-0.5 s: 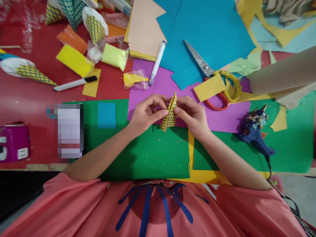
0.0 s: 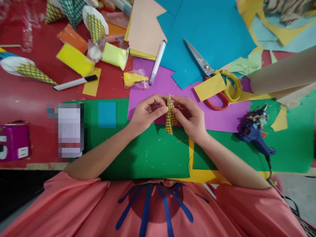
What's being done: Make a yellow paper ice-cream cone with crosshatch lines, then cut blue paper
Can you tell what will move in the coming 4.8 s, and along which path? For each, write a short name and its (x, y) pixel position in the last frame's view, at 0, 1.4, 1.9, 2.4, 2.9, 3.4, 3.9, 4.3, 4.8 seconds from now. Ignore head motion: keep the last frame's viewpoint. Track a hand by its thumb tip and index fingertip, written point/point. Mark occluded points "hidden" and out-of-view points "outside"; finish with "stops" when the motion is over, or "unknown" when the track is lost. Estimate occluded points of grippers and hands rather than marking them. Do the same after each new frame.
yellow crosshatched paper cone: (170, 117) (166, 117) (165, 118) (165, 120) (167, 117) (168, 119) (167, 120) (167, 121) (167, 123)
left hand: (168, 108)/(166, 109) (163, 103)/(161, 100) (163, 102)/(162, 100) (163, 102)/(161, 102) (163, 101)/(164, 97) (166, 105)/(164, 100) (164, 104)/(163, 100) (164, 105)/(162, 101) (164, 106)/(163, 98)
right hand: (173, 110)/(169, 97) (172, 116)/(165, 104) (172, 117)/(163, 106) (169, 118)/(162, 108) (172, 112)/(168, 102) (174, 114)/(165, 105) (171, 116)/(164, 105) (170, 115)/(163, 105) (169, 114)/(163, 105)

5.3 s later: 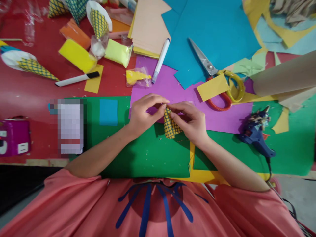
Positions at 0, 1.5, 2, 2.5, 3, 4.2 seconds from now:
yellow crosshatched paper cone: (170, 124) (168, 113) (167, 105) (175, 104) (174, 104) (174, 100)
left hand: (166, 106)/(170, 103) (158, 95)/(160, 93) (153, 91)/(155, 88) (161, 99)/(164, 97) (162, 101)/(169, 100) (167, 105)/(165, 95)
right hand: (171, 114)/(167, 106) (185, 108)/(186, 93) (170, 122)/(176, 98) (178, 107)/(182, 101) (179, 107)/(181, 101) (183, 103)/(182, 105)

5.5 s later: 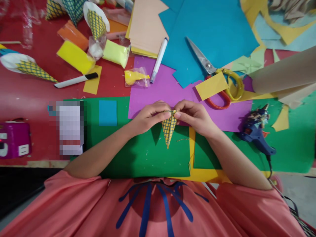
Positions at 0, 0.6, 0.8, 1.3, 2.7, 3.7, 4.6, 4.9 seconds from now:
yellow crosshatched paper cone: (169, 127) (170, 128) (170, 128) (170, 127) (164, 104) (160, 103) stops
left hand: (172, 114)/(169, 121) (172, 114)/(170, 122) (172, 114)/(169, 122) (172, 114)/(169, 122) (168, 106)/(166, 107) (166, 104)/(164, 84) (168, 107)/(160, 78) (164, 105)/(162, 81)
right hand: (175, 116)/(176, 116) (176, 116)/(176, 116) (175, 117)/(177, 117) (175, 116)/(177, 117) (174, 110)/(169, 100) (179, 107)/(177, 100) (182, 104)/(181, 104) (182, 109)/(180, 100)

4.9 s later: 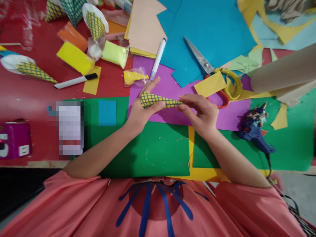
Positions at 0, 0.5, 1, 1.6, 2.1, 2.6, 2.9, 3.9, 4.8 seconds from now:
yellow crosshatched paper cone: (157, 101) (160, 100) (164, 103) (164, 101) (162, 99) (157, 95) (168, 104) (168, 107) (169, 101)
left hand: (163, 104)/(161, 80) (153, 93)/(160, 86) (154, 127)/(170, 112) (156, 112)/(168, 108) (149, 101)/(161, 105) (152, 108)/(160, 105) (169, 126)/(171, 110) (161, 100)/(176, 112) (164, 99)/(172, 105)
right hand: (180, 108)/(178, 100) (182, 106)/(180, 101) (187, 100)/(185, 96) (182, 106)/(181, 97) (186, 105)/(186, 100) (193, 96)/(191, 96) (185, 99)/(183, 95) (184, 108)/(185, 102) (191, 94)/(192, 98)

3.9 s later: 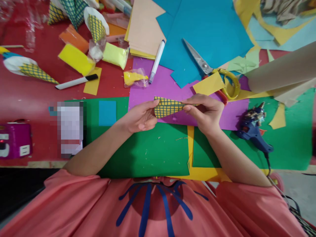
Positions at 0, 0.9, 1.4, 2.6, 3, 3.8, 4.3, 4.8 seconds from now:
yellow crosshatched paper cone: (167, 107) (168, 101) (168, 101) (169, 103) (179, 89) (163, 100) (155, 101) (156, 99)
left hand: (160, 100)/(175, 112) (163, 99)/(171, 105) (165, 100)/(174, 104) (155, 100)/(173, 103) (146, 85)/(157, 85) (169, 110)/(172, 96) (162, 98)/(165, 92) (169, 104)/(167, 92)
right hand: (182, 107)/(183, 101) (189, 94)/(191, 98) (184, 96)/(187, 97) (183, 107)/(182, 97) (197, 91)/(195, 86) (163, 118)/(165, 119) (160, 122)/(165, 125) (161, 123)/(167, 123)

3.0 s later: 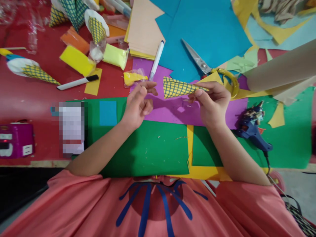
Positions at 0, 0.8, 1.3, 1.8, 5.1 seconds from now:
yellow crosshatched paper cone: (178, 88) (163, 100) (154, 100) (155, 99) (159, 86)
left hand: (146, 85)/(156, 85) (168, 109)/(171, 95) (161, 97)/(164, 92) (168, 103)/(166, 92) (162, 104)/(161, 104)
right hand: (195, 91)/(194, 86) (162, 118)/(164, 118) (159, 121)/(164, 125) (161, 122)/(166, 123) unknown

